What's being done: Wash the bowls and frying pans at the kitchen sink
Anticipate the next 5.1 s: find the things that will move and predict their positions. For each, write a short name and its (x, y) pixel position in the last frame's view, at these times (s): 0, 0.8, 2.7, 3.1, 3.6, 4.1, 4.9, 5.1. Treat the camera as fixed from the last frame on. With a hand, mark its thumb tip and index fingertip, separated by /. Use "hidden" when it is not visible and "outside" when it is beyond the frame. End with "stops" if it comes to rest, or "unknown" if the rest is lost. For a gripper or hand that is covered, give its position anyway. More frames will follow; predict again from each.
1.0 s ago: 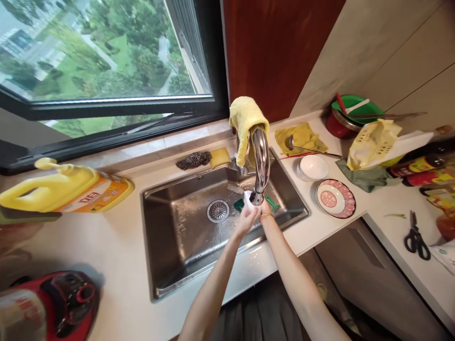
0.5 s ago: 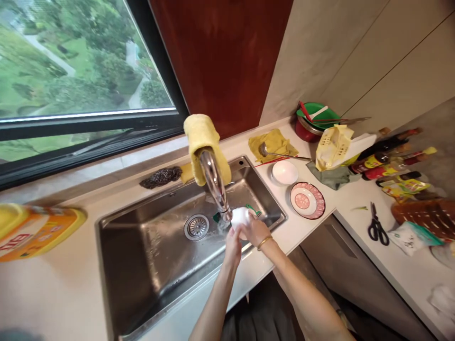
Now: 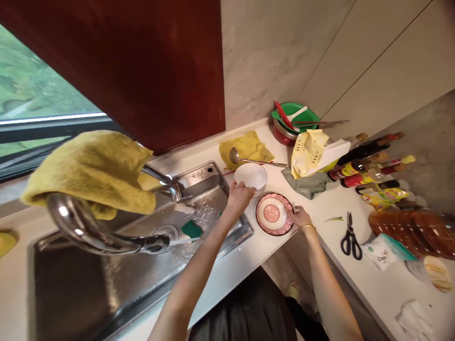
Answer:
pink patterned dish: (274, 214) (232, 238) (411, 299) stops
bowl with yellow residue: (435, 273) (435, 273) (451, 289) (292, 254) (188, 246) (170, 253) hidden hidden
large cooking oil jug: (412, 231) (412, 231) (412, 231) (412, 231) (412, 231) (412, 231) (408, 222) (407, 222)
left hand: (253, 193)/(254, 193) (212, 255)/(204, 228) (444, 298)/(433, 279) (290, 271)/(284, 254) (180, 249)/(182, 246) (202, 263)/(204, 255) outside outside
right hand: (286, 208)/(291, 207) (249, 234)/(240, 232) (447, 317)/(429, 302) (311, 260)/(304, 252) (202, 239)/(201, 238) (227, 267)/(231, 241) (426, 247)/(428, 249) outside

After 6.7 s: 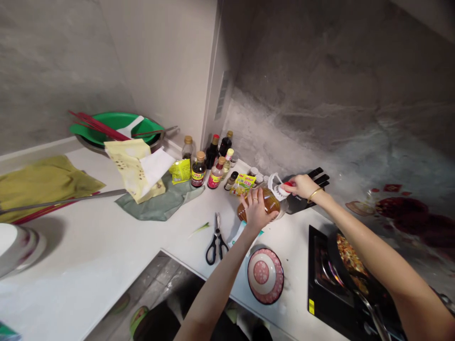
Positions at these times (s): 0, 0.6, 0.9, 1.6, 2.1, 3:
right hand: (280, 186)/(289, 191) (284, 192)/(281, 184) (283, 181)/(290, 187) (277, 179)/(289, 190) (282, 183)/(291, 187) unknown

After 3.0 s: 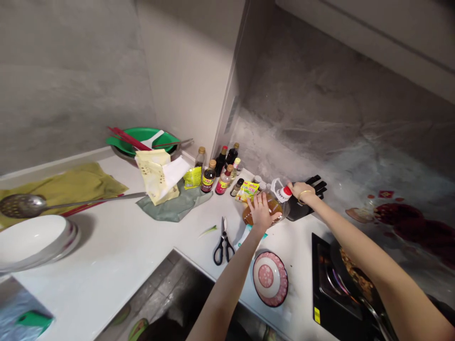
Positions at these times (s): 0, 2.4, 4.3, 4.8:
large cooking oil jug: (264, 207) (227, 183) stops
white and teal packet: (246, 237) (250, 232) (243, 187) (242, 188)
left hand: (281, 211)/(264, 192) (247, 241)/(243, 234) (244, 198)/(244, 196) (245, 199)/(244, 195)

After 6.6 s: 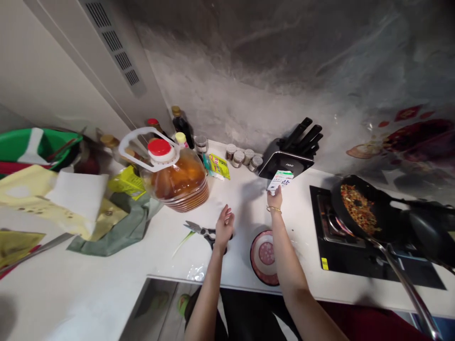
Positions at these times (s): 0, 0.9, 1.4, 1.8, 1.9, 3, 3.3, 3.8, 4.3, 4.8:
pink patterned dish: (266, 256) (271, 255) (255, 258) (240, 264) (241, 264) (249, 259) (252, 272) (235, 290) (274, 234) (257, 224)
crumpled white tissue: hidden (300, 246) (291, 255) (295, 231) (295, 228) hidden hidden (285, 268) (280, 257) (275, 245)
left hand: (233, 213)/(229, 206) (261, 263)/(254, 254) (245, 272)/(236, 255) (231, 280)/(221, 265) (231, 281)/(221, 266) (240, 278)/(228, 257) (243, 289)/(227, 261) (224, 311)/(211, 281) (260, 249)/(251, 233) (246, 236)/(238, 227)
right hand: (270, 192)/(277, 185) (305, 239)/(298, 238) (300, 267)/(301, 262) unknown

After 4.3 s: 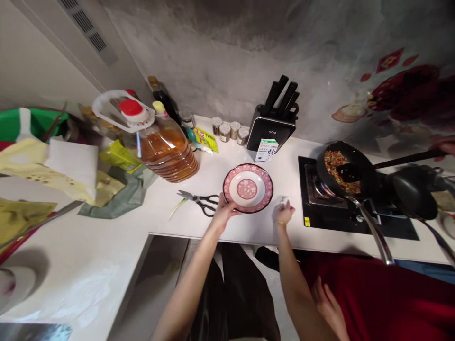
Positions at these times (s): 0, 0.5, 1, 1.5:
pink patterned dish: (247, 188) (235, 182) (263, 184) (250, 193)
crumpled white tissue: (265, 218) (260, 208) (235, 218) (202, 229)
left hand: (239, 204)/(233, 194) (230, 197)/(223, 191) (260, 192)/(256, 186) (179, 242)/(185, 232)

